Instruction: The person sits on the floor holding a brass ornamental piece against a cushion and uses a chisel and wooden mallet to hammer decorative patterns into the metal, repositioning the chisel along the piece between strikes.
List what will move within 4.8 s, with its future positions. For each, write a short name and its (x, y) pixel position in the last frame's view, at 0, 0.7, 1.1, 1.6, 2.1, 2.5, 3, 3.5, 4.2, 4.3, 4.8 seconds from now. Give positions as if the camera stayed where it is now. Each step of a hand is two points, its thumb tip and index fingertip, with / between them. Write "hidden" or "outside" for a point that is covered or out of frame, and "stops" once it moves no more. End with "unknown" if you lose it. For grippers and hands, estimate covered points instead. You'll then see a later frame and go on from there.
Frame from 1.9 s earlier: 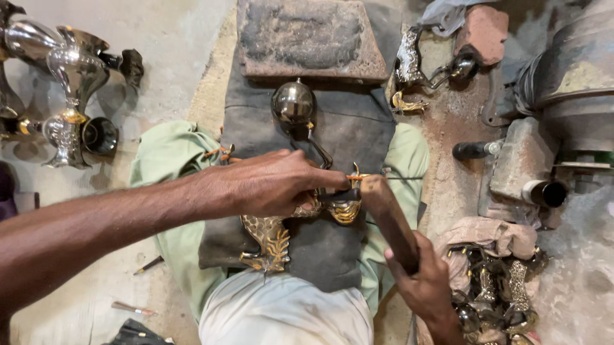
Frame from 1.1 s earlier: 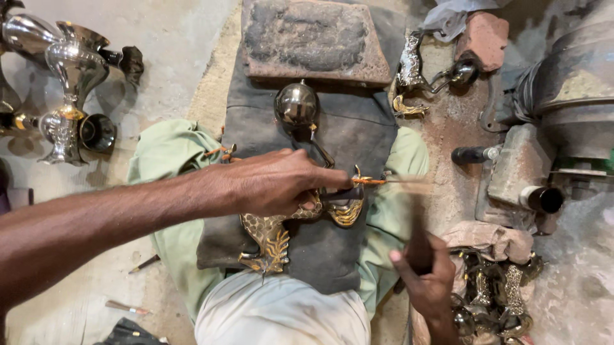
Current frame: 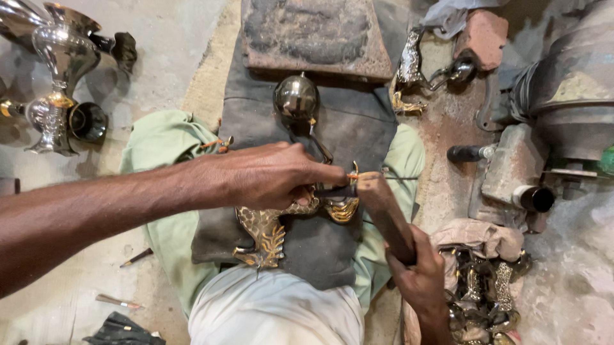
wooden stick mallet: (388, 218) (397, 218) (397, 217) (456, 218) (395, 216) (463, 211) (454, 210) (389, 210) (455, 193) (448, 186) (367, 170)
dark-handled chisel: (332, 192) (332, 190) (332, 191) (330, 191) (332, 191) (332, 189) (331, 187) (327, 188) (286, 147) (291, 179) (315, 186)
left hand: (305, 198)/(348, 180) (309, 201)/(342, 181) (308, 200)/(338, 182) (305, 200)/(337, 181) (309, 200)/(336, 184) (306, 200)/(334, 182) (302, 198)/(330, 180) (303, 200)/(332, 180) (285, 175)/(298, 134) (288, 193)/(300, 156) (289, 201)/(324, 172)
right hand: (390, 245)/(405, 235) (390, 247)/(407, 234) (389, 247)/(403, 234) (390, 239)/(406, 231) (387, 238)/(400, 230) (393, 233)/(406, 226) (395, 234)/(407, 225) (392, 236)/(410, 227) (402, 233)/(428, 219) (397, 225)/(426, 205) (386, 201)/(404, 182)

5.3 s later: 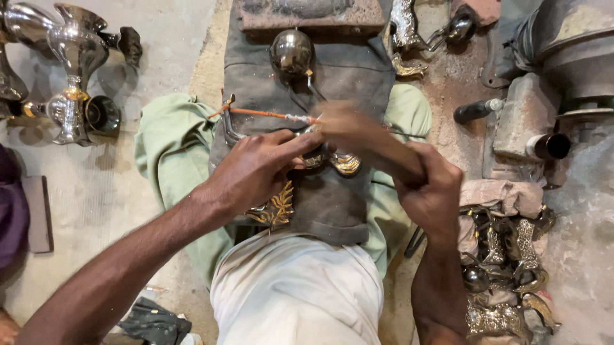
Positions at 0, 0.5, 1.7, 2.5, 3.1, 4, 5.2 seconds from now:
wooden stick mallet: (372, 144) (436, 146) (384, 157) (516, 147) (427, 165) (486, 155) (399, 174)
dark-handled chisel: (315, 147) (321, 149) (316, 148) (323, 147) (321, 155) (331, 151) (330, 156)
left hand: (286, 168)/(317, 139) (288, 166)/(316, 136) (294, 165)/(322, 134) (291, 165)/(322, 132) (298, 165)/(327, 136) (298, 171)/(330, 136) (299, 173)/(335, 140)
right hand: (391, 168)/(402, 150) (394, 168)/(405, 146) (413, 184)/(419, 176) (415, 175)/(431, 167) (412, 192)/(422, 176) (420, 191)/(445, 167) (418, 209)/(439, 179)

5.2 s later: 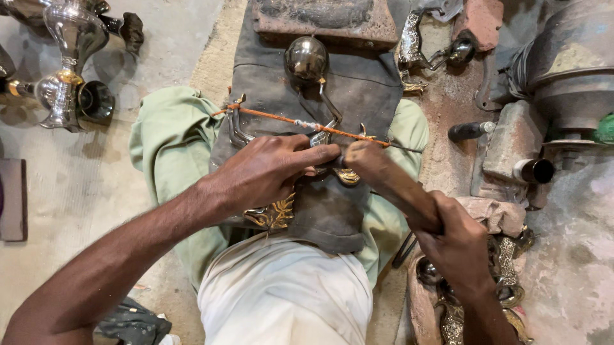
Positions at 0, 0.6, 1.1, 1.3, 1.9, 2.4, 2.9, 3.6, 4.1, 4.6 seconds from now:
wooden stick mallet: (394, 186) (391, 182) (415, 172) (396, 169) (507, 189) (519, 192) (468, 179) (398, 180) (403, 181) (396, 178)
dark-handled chisel: (331, 163) (333, 139) (338, 161) (329, 162) (340, 158) stops
left hand: (298, 177)/(338, 148) (321, 156)/(350, 131) (321, 173)/(349, 147) (322, 173)/(345, 148) (318, 173)/(347, 143) (321, 174)/(347, 147) (322, 172)/(350, 146) (324, 170)/(355, 148) (322, 172)/(354, 152) (319, 171)/(356, 150)
right hand: (410, 221)/(432, 194) (399, 219)/(423, 191) (417, 201)/(445, 178) (431, 200)/(452, 173) (437, 200)/(464, 187) (437, 194)/(461, 189) (426, 199)/(446, 188) (412, 198)/(429, 189) (410, 200)/(422, 195) (410, 199)/(420, 201)

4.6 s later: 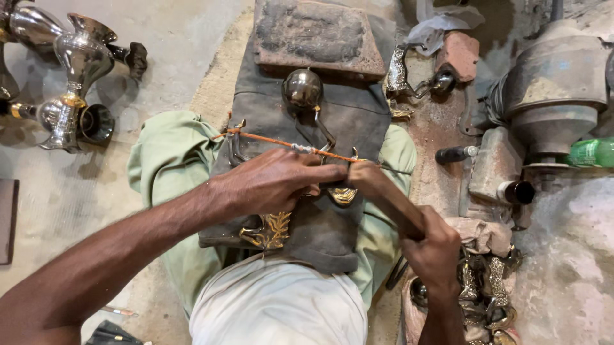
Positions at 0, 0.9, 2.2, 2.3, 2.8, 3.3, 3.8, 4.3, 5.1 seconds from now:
wooden stick mallet: (388, 198) (419, 215) (423, 218) (413, 219) (399, 227) (401, 226) (427, 239) (439, 241) (439, 242)
dark-handled chisel: (334, 184) (340, 184) (347, 189) (349, 192) stops
left hand: (314, 192)/(350, 172) (315, 190)/(347, 174) (318, 190)/(361, 181) (316, 191)/(360, 184) (321, 192)/(352, 185) (318, 193)/(358, 186) (321, 195)/(358, 187) (324, 198)/(359, 188) (321, 197)/(354, 188)
right hand: (402, 219)/(412, 221) (398, 226)/(407, 226) (387, 250)/(413, 238) (387, 253)/(415, 236) (403, 255)/(427, 242) (404, 258)/(427, 243) (410, 252)/(428, 240) (412, 241)/(425, 235) (404, 241)/(419, 233)

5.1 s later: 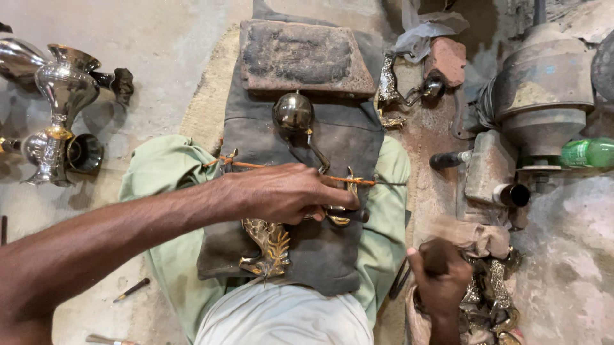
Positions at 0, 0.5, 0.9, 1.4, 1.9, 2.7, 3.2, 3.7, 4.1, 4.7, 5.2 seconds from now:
wooden stick mallet: (438, 249) (405, 237) (484, 260) (451, 245) (394, 241) (457, 264) (465, 248) (428, 215) (467, 235) (496, 250) (482, 259)
dark-handled chisel: (347, 214) (345, 214) (346, 214) (348, 215) (346, 217) (346, 222) (327, 144) (348, 195) (354, 207) stops
left hand: (318, 216)/(351, 205) (318, 218)/(351, 206) (317, 219)/(350, 207) (318, 220)/(353, 207) (317, 222)/(350, 210) (317, 223)/(352, 213) (318, 169)/(351, 141) (324, 206)/(356, 185) (323, 206)/(359, 200) (319, 206)/(349, 200) (324, 211)/(356, 204)
right hand: (404, 250)/(418, 241) (402, 255)/(411, 247) (404, 250)/(416, 248) (399, 251)/(410, 245) (394, 247)/(404, 245) (398, 249)/(408, 248) (402, 253)/(410, 254) (389, 249)/(408, 246) (404, 239)/(432, 228) (398, 240)/(415, 235) (401, 253)/(415, 250)

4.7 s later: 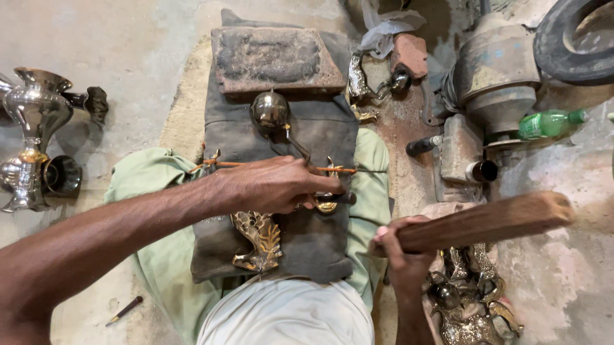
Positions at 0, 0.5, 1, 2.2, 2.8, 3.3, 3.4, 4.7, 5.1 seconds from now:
wooden stick mallet: (475, 224) (464, 236) (464, 250) (436, 253) (404, 228) (392, 215) (422, 209) (378, 216) (396, 213)
dark-handled chisel: (336, 198) (336, 199) (338, 202) (342, 205) (341, 167) (332, 179) (332, 179) (324, 184) (332, 187)
left hand: (306, 202)/(334, 193) (311, 206)/(341, 195) (312, 207)/(338, 196) (318, 210)/(339, 194) (319, 180)/(353, 161) (311, 189)/(342, 170) (311, 190)/(341, 170) (299, 191)/(330, 180) (305, 199)/(340, 175)
right hand: (385, 227)/(400, 220) (390, 241)/(402, 236) (394, 248)/(405, 241) (383, 254)/(396, 255) (377, 252)/(392, 255) (379, 245)/(399, 230) (387, 241)/(407, 222) (385, 242)/(398, 227) (380, 241)/(402, 229)

